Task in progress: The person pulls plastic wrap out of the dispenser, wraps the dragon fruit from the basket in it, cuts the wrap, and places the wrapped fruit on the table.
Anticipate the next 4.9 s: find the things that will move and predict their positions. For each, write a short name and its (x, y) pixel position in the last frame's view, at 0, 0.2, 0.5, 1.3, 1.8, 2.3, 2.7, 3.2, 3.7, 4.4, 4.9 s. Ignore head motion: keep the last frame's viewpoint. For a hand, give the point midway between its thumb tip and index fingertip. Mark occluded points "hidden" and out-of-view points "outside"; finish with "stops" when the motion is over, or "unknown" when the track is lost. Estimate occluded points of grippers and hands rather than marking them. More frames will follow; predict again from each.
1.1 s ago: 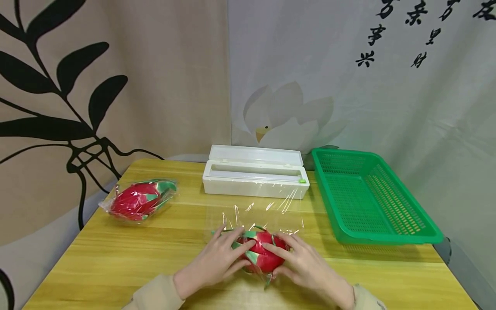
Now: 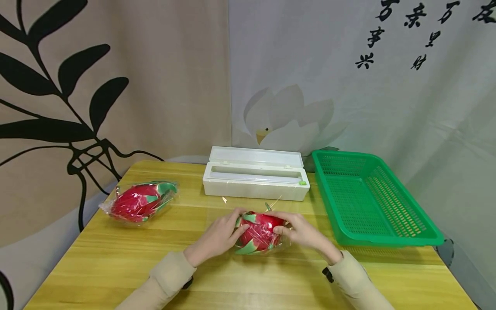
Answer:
red and green dragon fruit: (260, 232) (260, 230) (261, 228) (263, 221) (261, 218) (260, 213) (258, 211) (259, 207) (260, 205) (260, 206) (255, 204)
clear plastic wrap sheet: (256, 219) (257, 218) (259, 220) (260, 218) (258, 214) (257, 209) (257, 207) (260, 205) (260, 204) (260, 205) (255, 203)
left hand: (244, 219) (245, 217) (249, 222) (250, 221) (249, 215) (247, 210) (247, 209) (245, 206) (244, 204) (241, 204) (244, 188)
right hand: (262, 221) (264, 217) (266, 216) (275, 208) (273, 199) (263, 205) (260, 199) (258, 194) (261, 193) (286, 182) (296, 181)

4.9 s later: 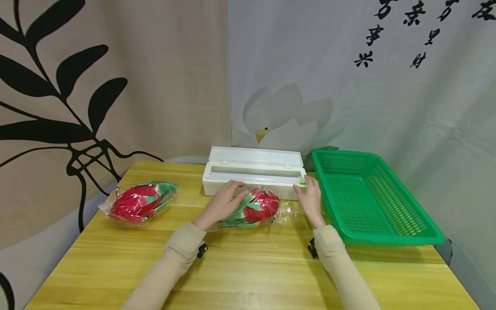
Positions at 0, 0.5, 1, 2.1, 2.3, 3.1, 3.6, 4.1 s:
left hand: (243, 188) (270, 182) (290, 177) (299, 187) (298, 186) (299, 186) (299, 187) (291, 182)

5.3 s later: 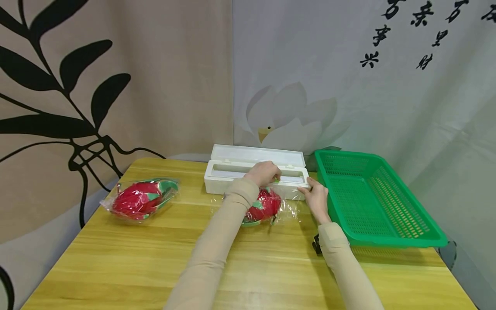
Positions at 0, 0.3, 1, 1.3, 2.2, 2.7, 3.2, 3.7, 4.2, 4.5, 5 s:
small green slide cutter: (276, 179) (270, 179) (260, 178) (258, 178) (237, 176) (232, 176) (218, 175) (211, 174) (208, 174) hidden hidden
left hand: (272, 178) (267, 180) (259, 182) (257, 181) (235, 177) (229, 178) (215, 177) (207, 176) (210, 175) (220, 179) (220, 182)

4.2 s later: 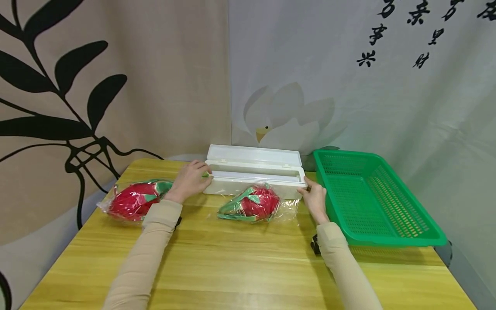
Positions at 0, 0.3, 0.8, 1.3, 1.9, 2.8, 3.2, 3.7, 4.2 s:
red and green dragon fruit: (256, 203) (256, 203) (256, 203) (256, 203) (256, 203) (257, 204) (257, 204) (255, 208) (255, 215)
clear plastic wrap sheet: (257, 203) (257, 203) (257, 203) (256, 203) (257, 203) (257, 203) (257, 204) (255, 208) (255, 215)
left hand: (208, 176) (218, 180) (218, 182) (220, 189) (226, 201) (227, 210) (227, 211) (225, 210) (223, 206)
right hand: (297, 181) (297, 182) (293, 187) (289, 193) (284, 204) (279, 210) (279, 207) stops

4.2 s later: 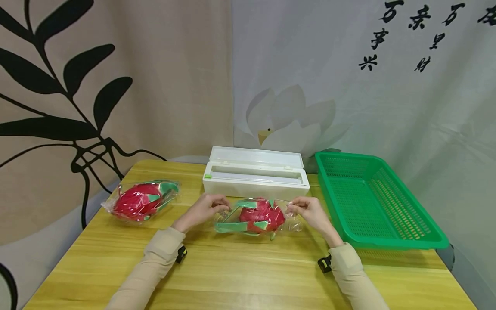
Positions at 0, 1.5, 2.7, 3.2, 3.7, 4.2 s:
left hand: (225, 207) (227, 209) (227, 218) (224, 215) (220, 213) (222, 211)

